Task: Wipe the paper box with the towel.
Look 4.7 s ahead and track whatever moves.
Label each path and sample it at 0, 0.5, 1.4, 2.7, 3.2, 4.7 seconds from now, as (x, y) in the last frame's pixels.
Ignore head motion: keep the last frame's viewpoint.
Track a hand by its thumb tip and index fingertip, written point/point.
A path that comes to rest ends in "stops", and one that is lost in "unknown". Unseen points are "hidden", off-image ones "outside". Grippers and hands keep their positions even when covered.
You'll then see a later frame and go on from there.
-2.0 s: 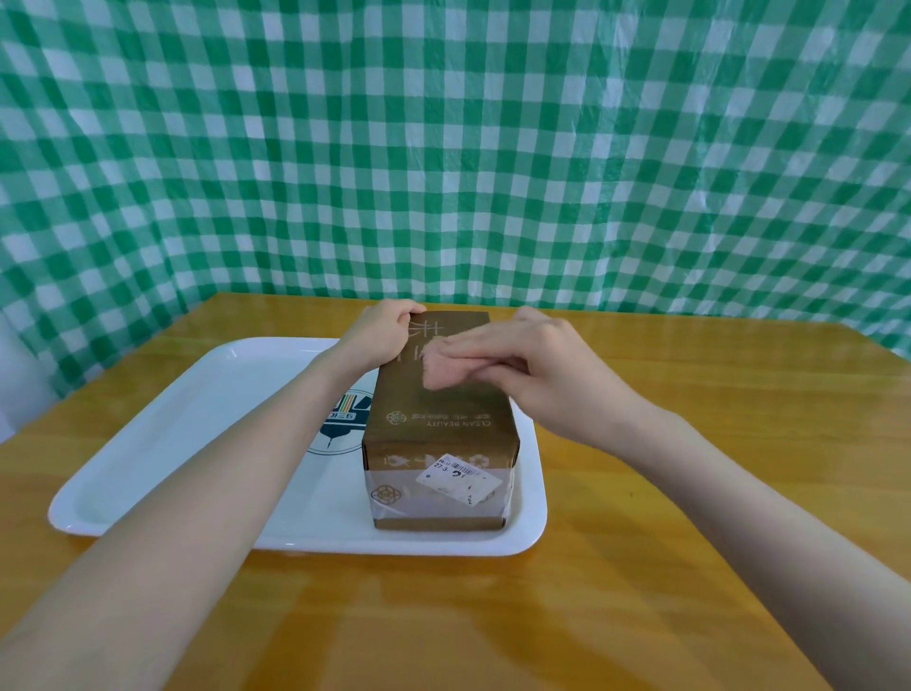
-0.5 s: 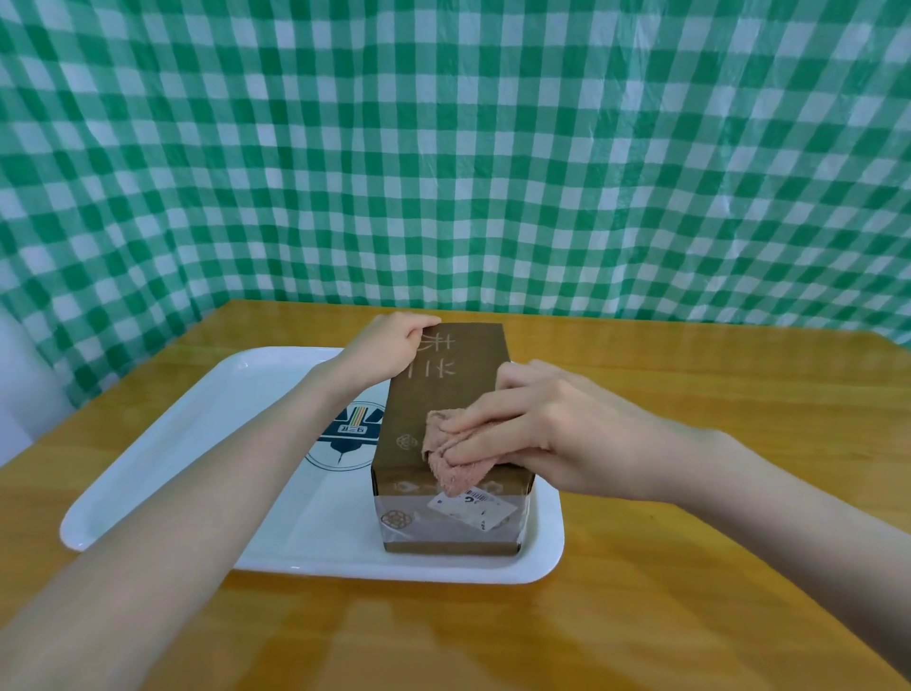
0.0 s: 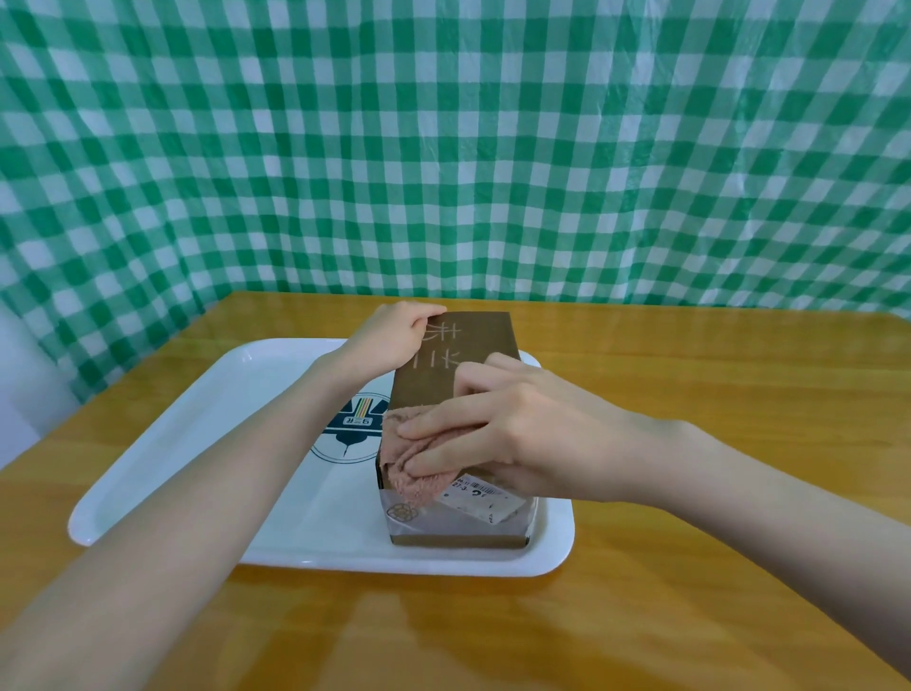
brown cardboard box: (455, 413) (454, 411) (458, 425) (425, 416) (408, 420) (473, 421)
small pink towel: (411, 456) (476, 460) (530, 451) (503, 309) (427, 310) (538, 322)
left hand: (421, 312)/(445, 304) (421, 310)/(442, 302) (430, 454)/(466, 392) (351, 447)/(396, 382) (451, 346)/(430, 290) (422, 350)/(448, 361)
right hand: (458, 444)/(411, 461) (501, 448)/(463, 450) (567, 435)/(523, 423) (511, 315)/(493, 291) (442, 324)/(424, 294) (561, 322)/(539, 322)

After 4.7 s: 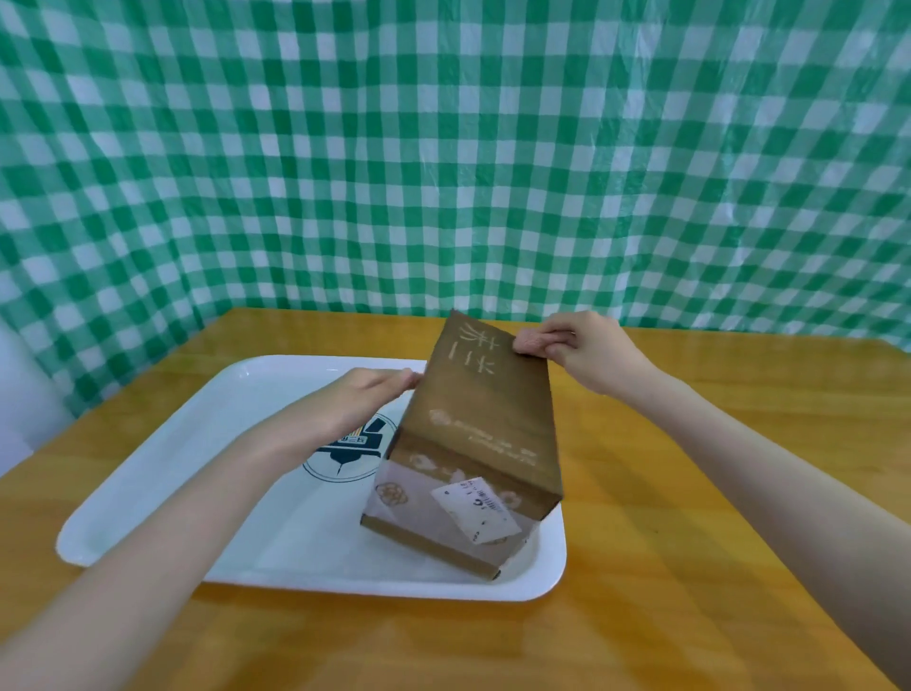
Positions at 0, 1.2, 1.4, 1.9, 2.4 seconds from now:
brown cardboard box: (467, 442) (541, 444) (540, 444) (527, 447) (460, 452)
small pink towel: (532, 343) (556, 372) (568, 379) (587, 399) (513, 445)
left hand: (418, 370)/(443, 381) (507, 389)/(514, 362) (508, 389)/(512, 361) (489, 393)/(501, 362) (359, 369)/(396, 393)
right hand: (555, 344)/(533, 343) (582, 357)/(535, 358) (595, 372)/(546, 361) (627, 395)/(569, 370) (547, 436)/(495, 425)

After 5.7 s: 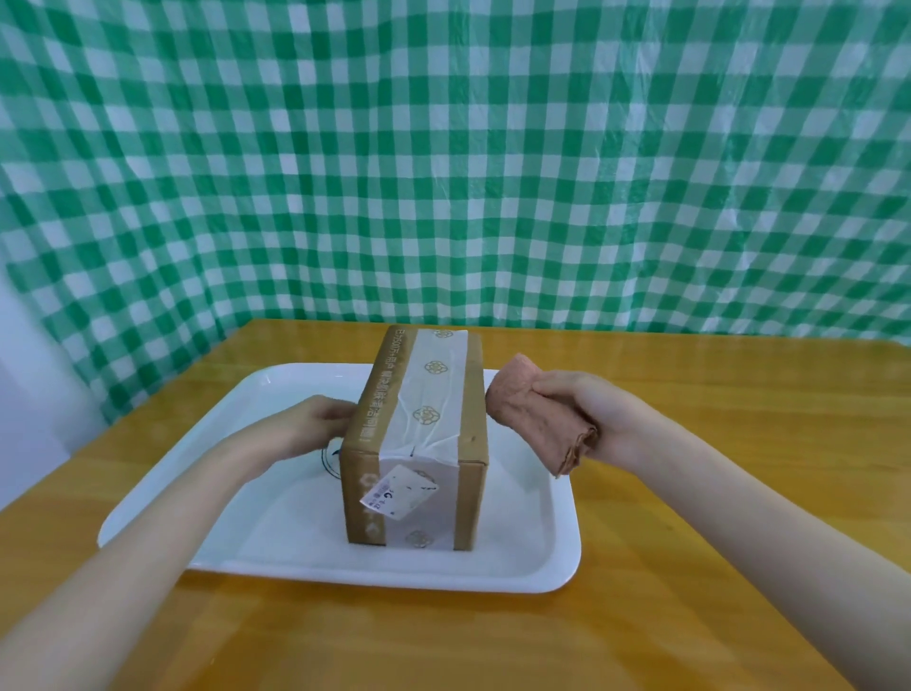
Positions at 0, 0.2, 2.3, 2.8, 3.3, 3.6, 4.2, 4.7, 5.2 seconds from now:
brown cardboard box: (419, 435) (403, 432) (237, 426) (254, 433) (259, 428) (262, 423) (257, 428) (256, 429) (298, 414)
small pink towel: (538, 413) (548, 411) (512, 441) (513, 452) (504, 444) (418, 385) (467, 388) (456, 483) (543, 450)
left hand: (355, 420)/(371, 428) (361, 348)/(370, 345) unknown
right hand: (528, 387)/(511, 394) (539, 374)/(520, 389) (284, 410)/(315, 376) (483, 423)/(516, 425) (492, 428)/(510, 439) (431, 384)/(417, 402) (506, 391)/(472, 404) (492, 479)/(450, 488) (556, 443)/(549, 436)

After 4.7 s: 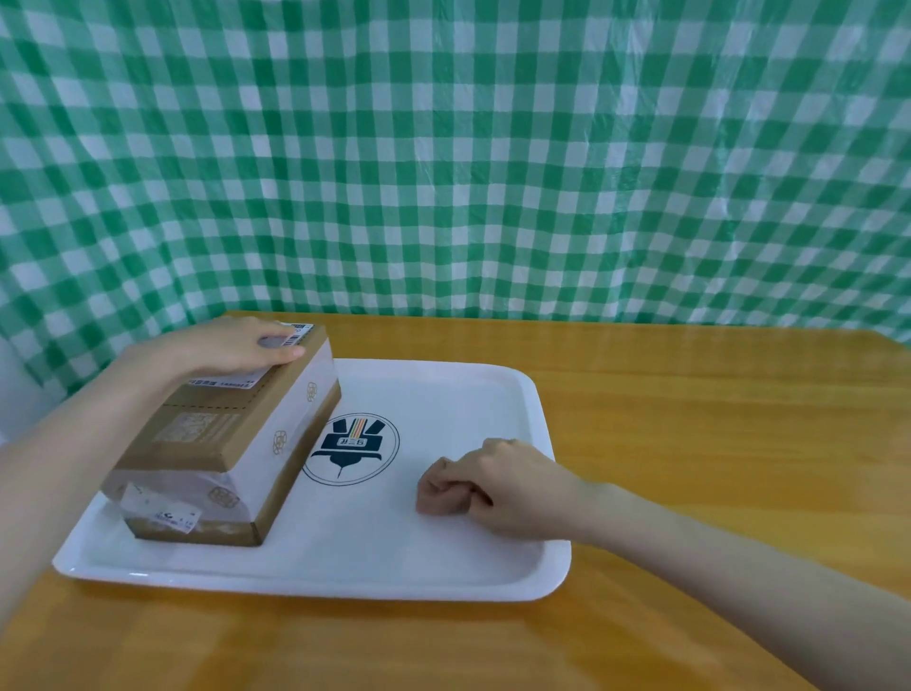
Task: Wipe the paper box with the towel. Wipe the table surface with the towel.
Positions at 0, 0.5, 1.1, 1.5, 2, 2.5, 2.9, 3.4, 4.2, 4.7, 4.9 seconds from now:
brown cardboard box: (228, 435) (259, 419) stops
small pink towel: (444, 490) (536, 456) (618, 408) (674, 373) (689, 370) (681, 365) (659, 377) (681, 383) (551, 372) (640, 373) (723, 381)
left hand: (301, 350)/(294, 335) (365, 336)/(373, 291) (598, 380)/(576, 362) (647, 399)/(646, 343) (675, 301)/(685, 316) (621, 328)/(610, 316) (607, 343)/(614, 335) (554, 371)/(548, 369) (551, 405)/(539, 376) (551, 403)/(533, 384) (547, 396)/(534, 390)
right hand: (482, 483)/(437, 493) (548, 446)/(542, 440) (617, 366)/(596, 373) (667, 321)/(671, 320) (709, 313)/(664, 357) (701, 345)/(692, 310) (677, 375)/(684, 378) (678, 352)/(674, 360) (548, 394)/(534, 365) (635, 391)/(630, 360) (717, 398)/(712, 368)

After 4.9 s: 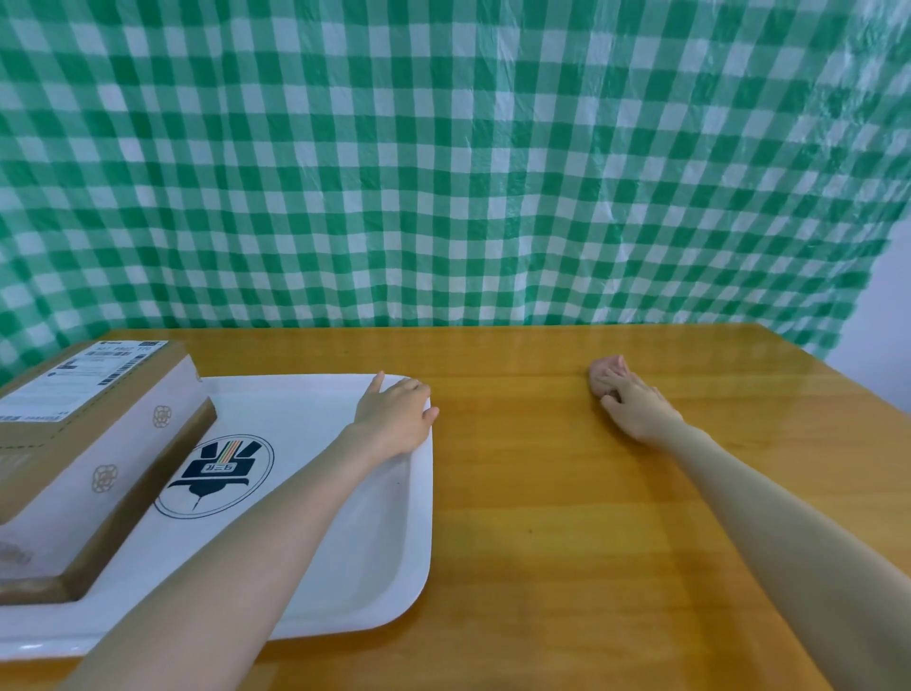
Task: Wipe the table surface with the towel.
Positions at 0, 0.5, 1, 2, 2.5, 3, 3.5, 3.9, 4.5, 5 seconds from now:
small pink towel: (606, 378) (731, 390) (590, 377) (450, 475) (482, 424) (503, 425) (758, 419) (764, 424) (656, 422) (456, 448)
right hand: (604, 395)/(602, 365) (721, 406)/(728, 381) (587, 394)/(571, 372) (458, 500)/(425, 460) (497, 449)/(475, 409) (521, 448)/(495, 411) (763, 440)/(748, 400) (767, 447)/(751, 406) (659, 447)/(640, 404) (454, 465)/(437, 426)

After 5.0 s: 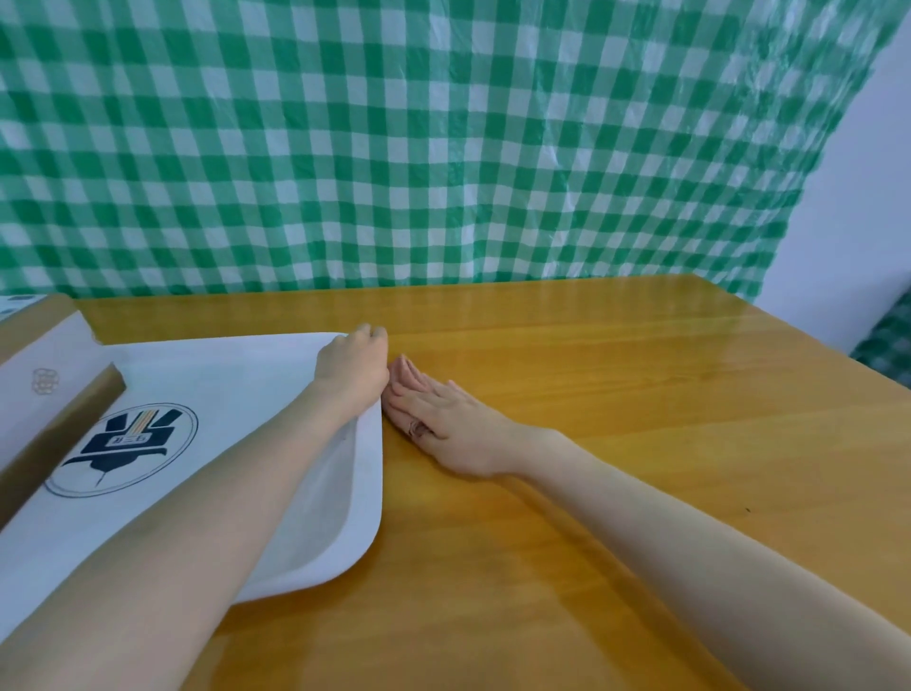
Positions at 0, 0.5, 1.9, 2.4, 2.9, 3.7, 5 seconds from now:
small pink towel: (404, 399) (403, 431) (402, 445) (411, 461) (421, 479) (468, 499) (731, 430)
left hand: (366, 351)/(372, 344) (366, 348)/(367, 351) (359, 522)/(385, 435) (350, 523)/(383, 450) (351, 530)/(388, 451) (364, 542)/(393, 460) (397, 499)/(388, 462)
right hand: (403, 416)/(384, 379) (418, 452)/(377, 411) (416, 467)/(377, 419) unknown

